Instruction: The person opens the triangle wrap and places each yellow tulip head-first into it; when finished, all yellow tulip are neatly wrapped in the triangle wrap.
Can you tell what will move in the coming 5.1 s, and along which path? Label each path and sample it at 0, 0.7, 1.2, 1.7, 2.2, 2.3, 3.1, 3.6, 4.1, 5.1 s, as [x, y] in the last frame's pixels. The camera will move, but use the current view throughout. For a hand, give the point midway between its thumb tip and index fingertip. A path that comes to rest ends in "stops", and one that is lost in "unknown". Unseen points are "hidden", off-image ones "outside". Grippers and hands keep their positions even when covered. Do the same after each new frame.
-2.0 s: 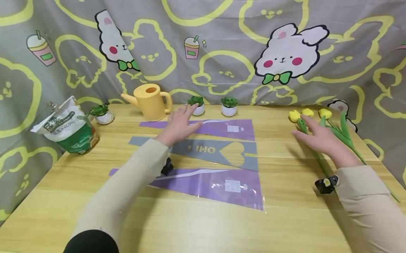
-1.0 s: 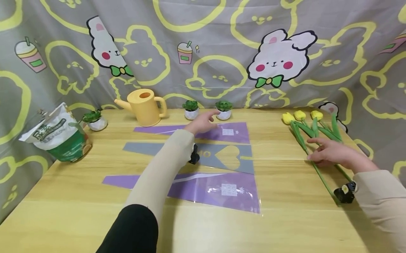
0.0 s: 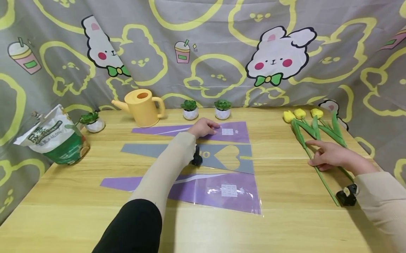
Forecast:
yellow tulip: [306, 148] [306, 148] [306, 148] [307, 148] [304, 139] [304, 133] [318, 114] [315, 114] [294, 121] [270, 123]
left hand: [218, 130] [217, 131] [218, 131] [217, 131] [216, 130] [216, 130] [216, 129] [215, 129] [216, 129] [227, 133]
right hand: [309, 153] [310, 154] [310, 155] [311, 155] [306, 144] [305, 141] [306, 121] [297, 119] [278, 125] [258, 126]

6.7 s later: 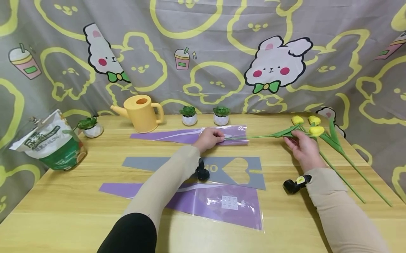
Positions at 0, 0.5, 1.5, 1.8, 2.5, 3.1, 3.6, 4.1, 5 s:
yellow tulip: [271, 136] [257, 135] [250, 138] [249, 140] [251, 141] [244, 138] [234, 138] [226, 137] [217, 138]
right hand: [294, 131] [280, 130] [279, 133] [291, 132] [294, 136] [285, 131] [276, 130] [265, 132] [255, 135]

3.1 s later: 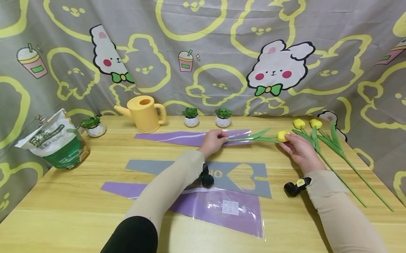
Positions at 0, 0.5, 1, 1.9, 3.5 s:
yellow tulip: [246, 139] [236, 139] [228, 138] [219, 139] [211, 140]
right hand: [287, 133] [278, 132] [267, 134] [256, 137] [288, 137]

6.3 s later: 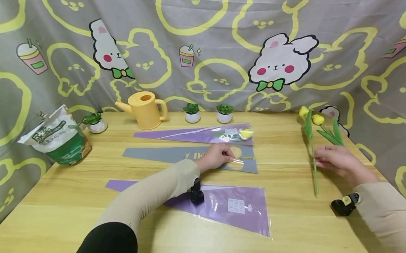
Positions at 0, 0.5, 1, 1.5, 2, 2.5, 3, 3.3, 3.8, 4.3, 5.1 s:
yellow tulip: [311, 145] [308, 137] [300, 133] [299, 132] [302, 133] [302, 133] [302, 133] [304, 133] [297, 132] [280, 138] [274, 143]
right hand: [315, 155] [309, 144] [297, 140] [293, 139] [295, 139] [295, 139] [294, 139] [295, 139] [283, 140] [268, 145] [266, 145]

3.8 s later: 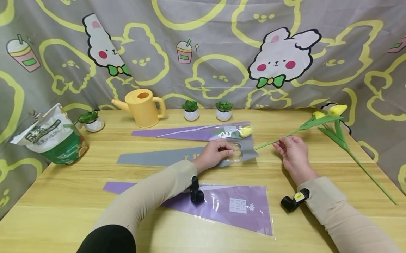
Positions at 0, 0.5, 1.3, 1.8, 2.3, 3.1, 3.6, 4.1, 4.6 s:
yellow tulip: [298, 131] [280, 136] [274, 142] [276, 146] [270, 147] [261, 150] [244, 153] stops
right hand: [284, 138] [268, 143] [267, 144] [293, 137] unknown

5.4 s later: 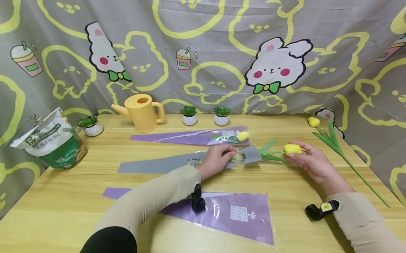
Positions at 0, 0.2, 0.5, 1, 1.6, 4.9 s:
yellow tulip: [248, 157] [244, 157] [236, 157] [224, 157] [211, 156] [204, 157]
gray triangle wrap with heart: [198, 161] [198, 161] [199, 161] [203, 160] stops
purple triangle wrap: [203, 209] [203, 209] [203, 209] [203, 209] [203, 209] [198, 183]
left hand: [237, 153] [237, 153] [239, 153] [243, 153] [244, 153] [242, 190]
right hand: [292, 150] [286, 152] [278, 152] [265, 155] [258, 155] unknown

